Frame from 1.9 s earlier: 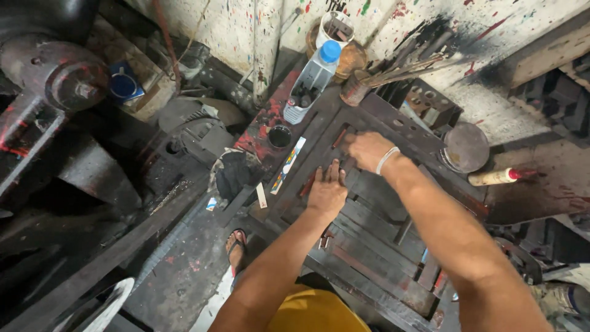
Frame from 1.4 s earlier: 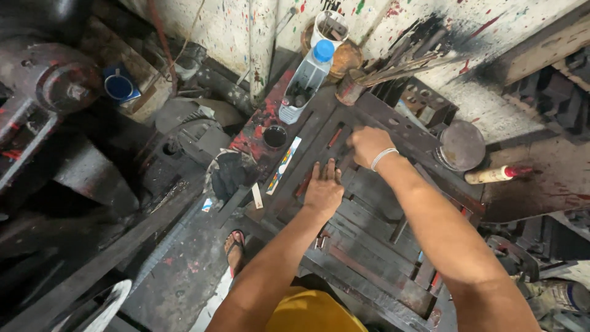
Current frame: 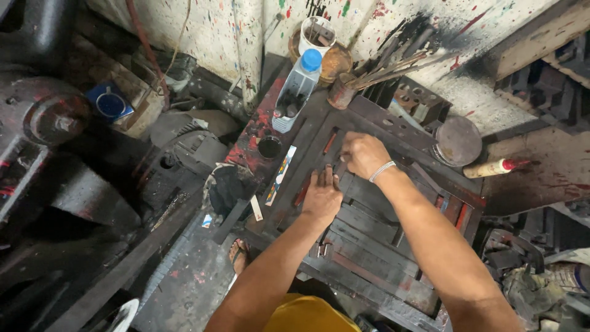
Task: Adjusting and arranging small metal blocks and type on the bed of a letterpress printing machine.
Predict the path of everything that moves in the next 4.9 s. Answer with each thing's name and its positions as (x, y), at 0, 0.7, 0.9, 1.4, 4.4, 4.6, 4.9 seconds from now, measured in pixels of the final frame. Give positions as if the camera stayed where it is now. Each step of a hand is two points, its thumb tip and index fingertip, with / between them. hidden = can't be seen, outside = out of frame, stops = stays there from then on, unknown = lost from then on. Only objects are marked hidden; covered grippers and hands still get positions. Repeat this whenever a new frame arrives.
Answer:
left hand: (334, 191)/(333, 174) (334, 194)/(338, 177) (335, 198)/(335, 176) (335, 194)/(333, 175) (337, 171)/(333, 164) (338, 171)/(333, 165) (335, 178)/(333, 172)
right hand: (346, 159)/(347, 155) (350, 188)/(344, 168) (377, 232)/(377, 222) (452, 210)/(457, 207) unknown

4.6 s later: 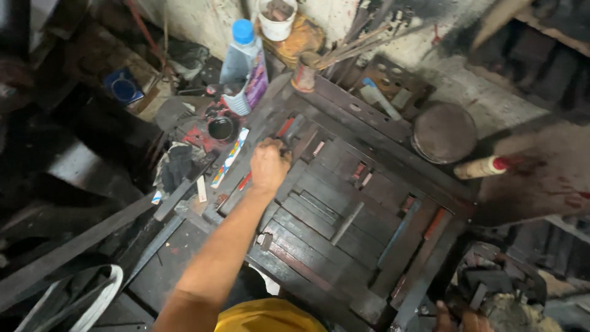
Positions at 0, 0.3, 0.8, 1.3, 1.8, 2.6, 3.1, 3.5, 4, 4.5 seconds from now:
left hand: (287, 152)/(282, 146) (279, 159)/(277, 153) (235, 222)/(234, 215) (256, 244)/(260, 228) (273, 246)/(275, 232) (269, 241)/(271, 227) (257, 243)/(259, 230) (232, 261)/(234, 250) (241, 255)/(246, 231) (249, 243)/(252, 234)
right hand: (441, 311)/(455, 305) (420, 307)/(427, 300) (369, 269)/(379, 263) (345, 278)/(353, 267) (363, 299)/(371, 289) (370, 304)/(378, 291) (375, 280)/(382, 272) (370, 260)/(377, 255) (262, 262)/(269, 233) (258, 256)/(264, 234)

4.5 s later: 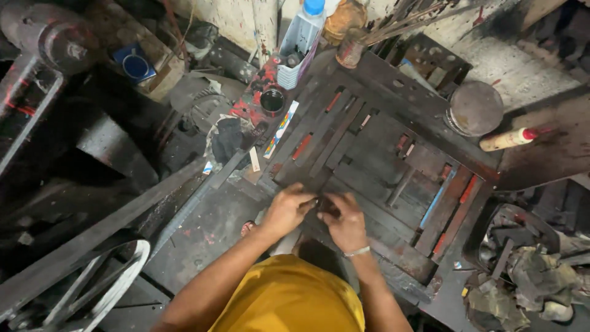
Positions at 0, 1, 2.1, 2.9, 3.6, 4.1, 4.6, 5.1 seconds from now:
small metal type block: (318, 203) (343, 190) (326, 182) (332, 182) (332, 181) (326, 174) (329, 170) (329, 170)
small metal type block: (324, 205) (350, 179) (334, 171) (343, 171) (337, 175) (330, 169) stops
left hand: (311, 206)/(314, 198) (340, 209)/(343, 172) (314, 172)/(322, 177) (324, 204)/(326, 166) (315, 196)/(317, 176) (309, 186)/(307, 166) (314, 185)/(308, 162) (313, 180)/(312, 160)
right hand: (321, 217)/(327, 197) (345, 205)/(359, 165) (340, 170)/(332, 179) (344, 178)/(326, 178) (340, 186)/(340, 169) (334, 178)/(336, 159) stops

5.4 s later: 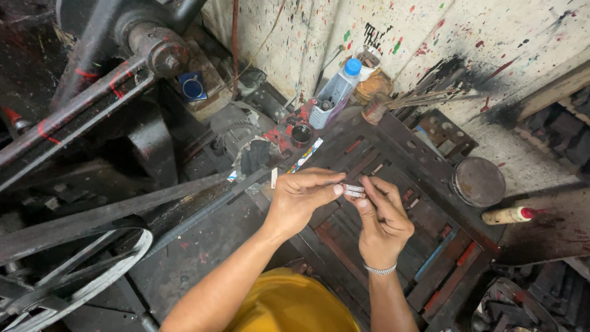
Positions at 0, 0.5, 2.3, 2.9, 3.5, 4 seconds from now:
small metal type block: (354, 194) (354, 192) (352, 191) (348, 191) (348, 206) (369, 263)
left hand: (338, 191)/(341, 177) (339, 190)/(343, 177) (337, 188)/(341, 175) (332, 187)/(338, 174) (331, 192)/(337, 192) (334, 237)/(333, 237)
right hand: (359, 195)/(363, 179) (361, 195)/(364, 179) (358, 194)/(361, 177) (352, 195)/(358, 178) (356, 211)/(360, 200) (375, 272)/(380, 267)

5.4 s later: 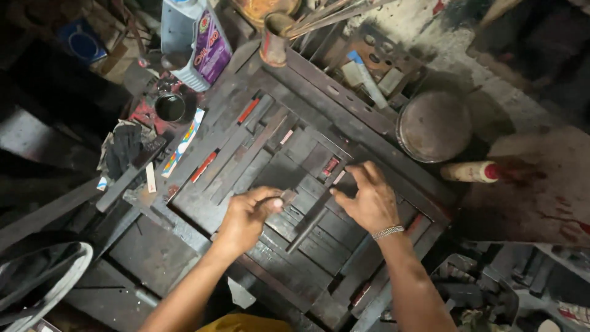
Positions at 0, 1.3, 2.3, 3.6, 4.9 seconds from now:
small metal type block: (288, 197) (324, 194) (325, 191) (324, 189) (328, 194)
small metal type block with pinkish face: (338, 177) (338, 177) (338, 177) (337, 175) (392, 230)
left hand: (281, 205)/(283, 198) (312, 203)/(328, 189) (300, 211)/(321, 197) (310, 207)/(318, 199) (302, 210)/(327, 198)
right hand: (334, 192)/(348, 170) (336, 188)/(347, 171) (364, 164)/(367, 153) (334, 185)/(345, 168) (386, 242)/(397, 224)

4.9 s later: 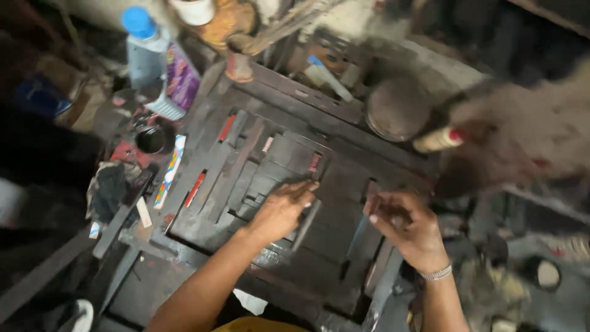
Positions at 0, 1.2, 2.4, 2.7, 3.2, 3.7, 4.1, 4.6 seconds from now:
small metal type block: (312, 189) hidden (300, 249) (308, 234) (309, 218) (335, 247) (338, 243) (333, 151)
right hand: (372, 218)/(377, 199) outside outside (349, 289)/(361, 268) (313, 237)/(318, 206) (337, 261)/(342, 231) (350, 242)/(341, 230) (342, 148)/(337, 141)

